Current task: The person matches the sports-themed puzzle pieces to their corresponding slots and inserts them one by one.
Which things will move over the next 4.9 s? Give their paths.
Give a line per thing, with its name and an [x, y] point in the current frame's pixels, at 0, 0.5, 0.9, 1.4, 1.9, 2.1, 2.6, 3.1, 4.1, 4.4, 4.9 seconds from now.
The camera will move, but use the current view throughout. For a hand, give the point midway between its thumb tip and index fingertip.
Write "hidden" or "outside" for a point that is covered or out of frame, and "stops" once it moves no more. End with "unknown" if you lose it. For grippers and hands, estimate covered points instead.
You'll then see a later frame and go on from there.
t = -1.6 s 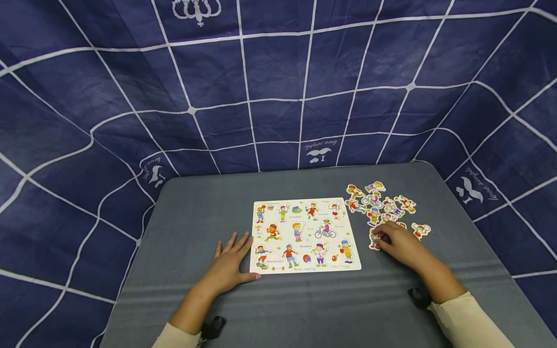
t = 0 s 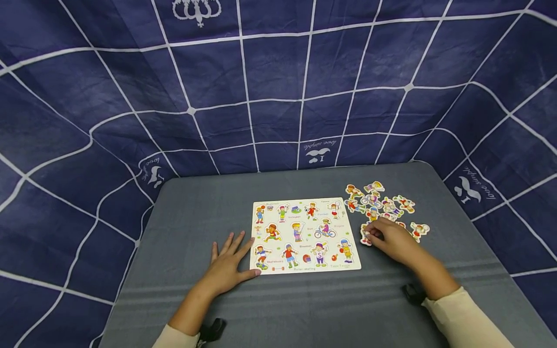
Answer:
basketball player puzzle piece: [366, 235] [355, 228] [345, 223] [331, 218] [316, 216] [311, 215] [301, 215] [293, 216] [274, 214] [270, 214] [262, 215]
right hand: [366, 237] [353, 229] [343, 225] [330, 219] [314, 218] [308, 217] [299, 218] [290, 218] [270, 214] [266, 214] [259, 217]

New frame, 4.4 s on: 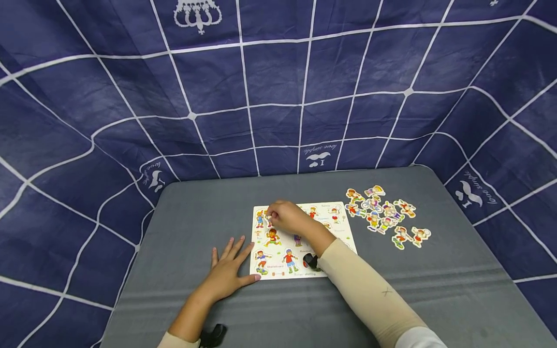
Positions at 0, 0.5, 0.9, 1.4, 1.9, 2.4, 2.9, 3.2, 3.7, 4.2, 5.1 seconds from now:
right hand: [266, 219] [260, 221] [257, 220] [256, 221] [258, 220] [265, 216] [290, 213] [301, 213] [320, 213] [334, 215] [367, 216]

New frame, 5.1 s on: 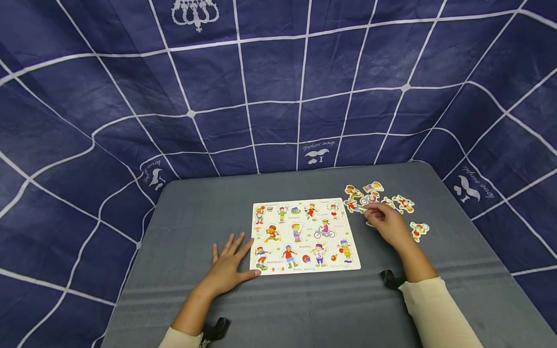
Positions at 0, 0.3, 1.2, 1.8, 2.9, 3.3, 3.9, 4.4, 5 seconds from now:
table tennis player puzzle piece: [370, 221] [370, 221] [371, 217] [371, 217] [363, 223] [357, 232] [351, 244] [347, 250] [346, 250]
right hand: [365, 212] [369, 213] [373, 217] [374, 216] [364, 225] [358, 234] [349, 246] [345, 253] [343, 254]

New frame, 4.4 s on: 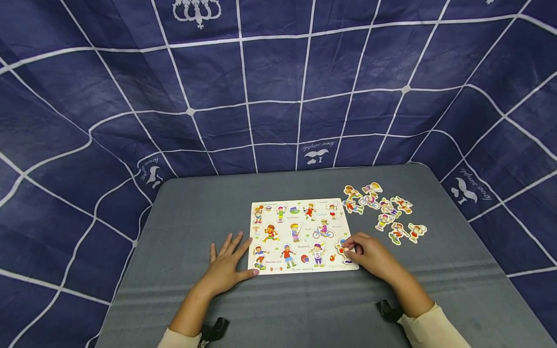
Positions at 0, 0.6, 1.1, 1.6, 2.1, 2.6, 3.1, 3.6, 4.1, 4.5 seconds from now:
right hand: [343, 254] [341, 254] [342, 254] [343, 253] [355, 245] [368, 241] [383, 237] [397, 235] [401, 236] [401, 235]

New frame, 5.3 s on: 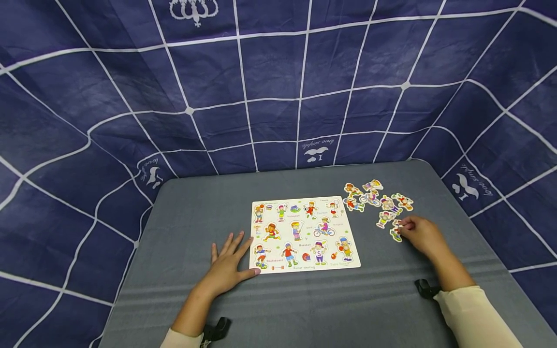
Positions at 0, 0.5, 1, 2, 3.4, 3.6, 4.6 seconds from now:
skateboarder puzzle piece: [398, 230] [399, 229] [393, 230] [373, 232] [322, 242] [317, 248] [287, 256]
right hand: [402, 230] [403, 230] [397, 228] [375, 231] [321, 247] [315, 250] [282, 255]

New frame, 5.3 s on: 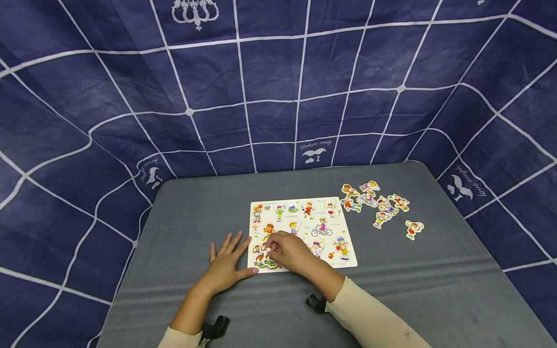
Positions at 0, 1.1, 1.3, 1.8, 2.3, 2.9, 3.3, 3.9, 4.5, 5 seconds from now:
right hand: [264, 254] [254, 257] [255, 257] [254, 254] [261, 244] [271, 236] [279, 231] [303, 226] [325, 223] [340, 220]

